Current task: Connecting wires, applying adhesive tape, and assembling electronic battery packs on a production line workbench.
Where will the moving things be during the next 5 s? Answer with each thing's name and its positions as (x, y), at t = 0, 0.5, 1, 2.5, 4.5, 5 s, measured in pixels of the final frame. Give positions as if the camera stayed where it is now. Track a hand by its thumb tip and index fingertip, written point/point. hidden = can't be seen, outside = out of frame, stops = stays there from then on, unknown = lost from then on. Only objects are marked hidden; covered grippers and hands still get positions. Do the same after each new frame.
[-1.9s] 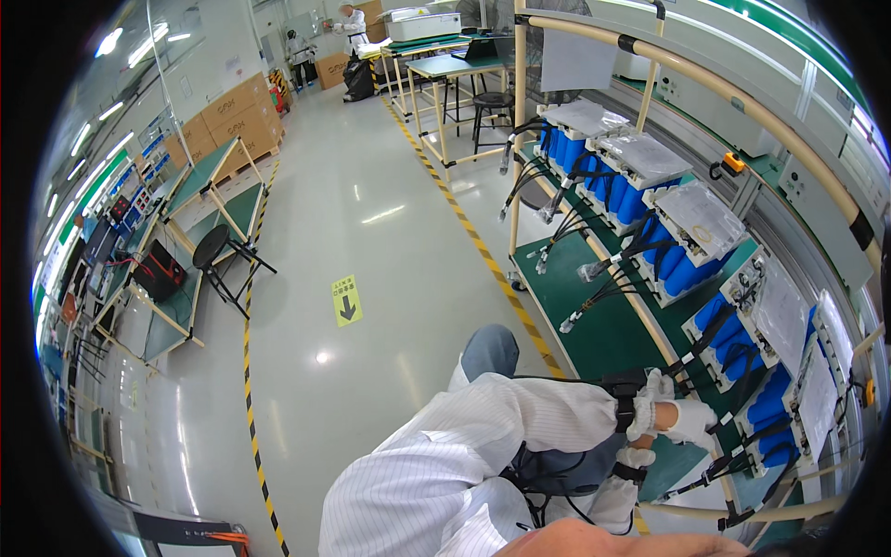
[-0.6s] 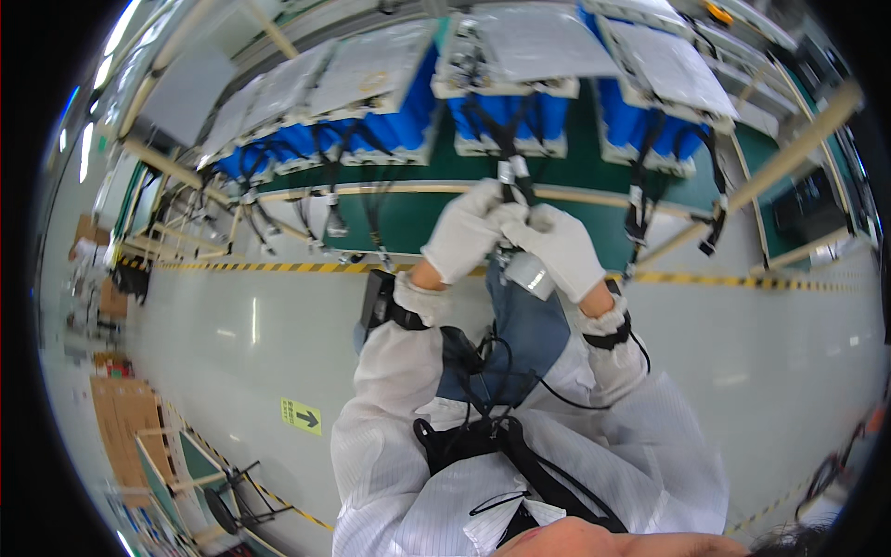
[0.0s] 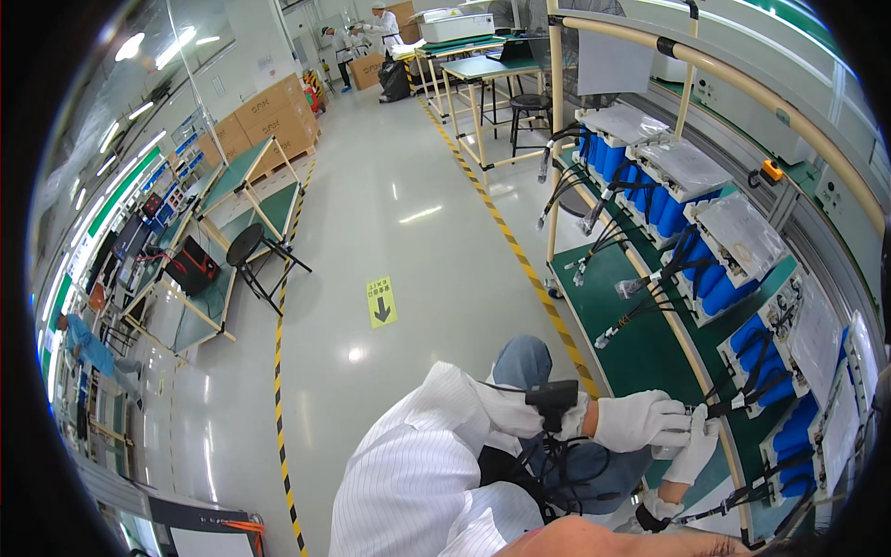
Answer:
roll of clear tape: (677, 444) (680, 443) (697, 371) (703, 412) hidden (719, 436)
left hand: (666, 436)/(687, 434) (670, 436)/(686, 426) (692, 357)/(698, 359) (688, 415)/(693, 411) (693, 436)/(713, 410) (700, 439)/(718, 406)
right hand: (702, 408)/(698, 413) (696, 411)/(695, 410) (705, 411)/(705, 399) (697, 422)/(703, 407) (710, 440)/(737, 428) (727, 416)/(755, 418)

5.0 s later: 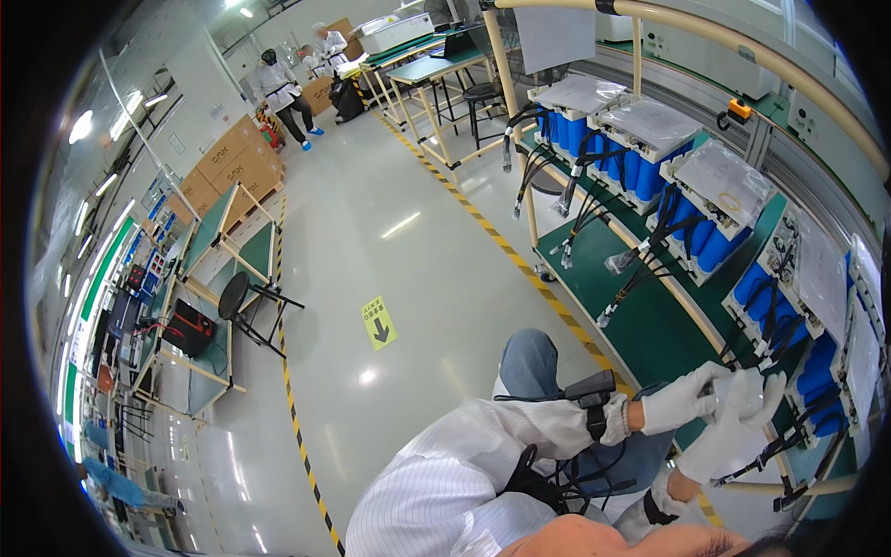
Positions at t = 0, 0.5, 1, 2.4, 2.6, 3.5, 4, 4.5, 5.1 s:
roll of clear tape: (738, 397) (722, 368) (719, 365) (744, 403) (738, 402) (677, 334) (686, 334) (689, 350) (711, 342)
black battery wire harness: (745, 366) (756, 360) (753, 360) (746, 360) (752, 361) (731, 336) (734, 339) (738, 358) (746, 364)
left hand: (718, 404)/(731, 365) (709, 369)/(723, 381) (705, 377)/(721, 390) (709, 408)/(733, 355) (710, 418)/(740, 364) (687, 341)/(699, 338) (698, 347)/(709, 342) (701, 354)/(709, 346) (716, 347)/(724, 338)
right hand: (741, 377)/(771, 371) (759, 380)/(734, 331) (732, 406)/(722, 350) (736, 385)/(772, 385) (734, 391)/(774, 388) (712, 365)/(718, 349) (715, 365)/(726, 350) (716, 364)/(716, 350) (730, 362)/(724, 359)

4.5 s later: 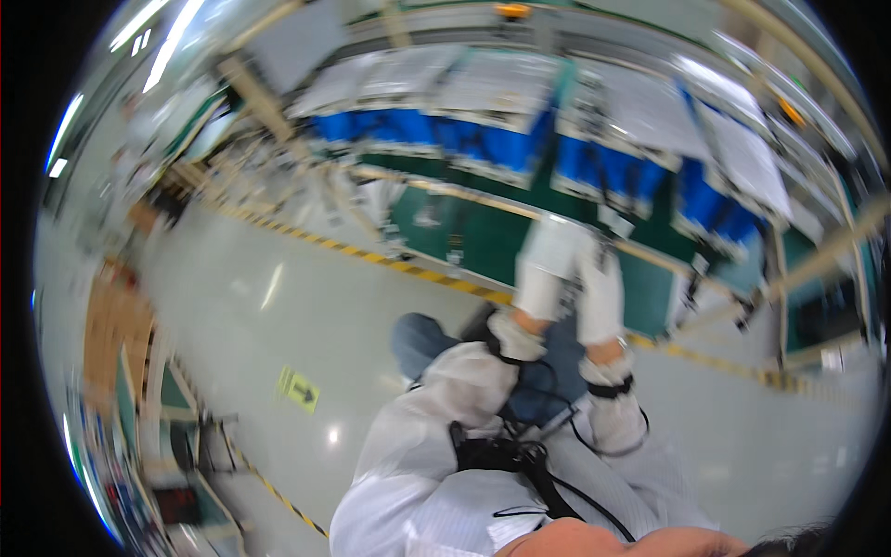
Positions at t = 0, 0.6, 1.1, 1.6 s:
roll of clear tape: (557, 248) (575, 229) (580, 228) (578, 222)
left hand: (571, 245)/(575, 233) (582, 231)/(585, 219) (587, 238)/(589, 218) (582, 228)/(586, 221)
right hand: (587, 247)/(583, 234) (604, 237)/(598, 236) (602, 245)/(596, 251) (607, 241)/(596, 249)

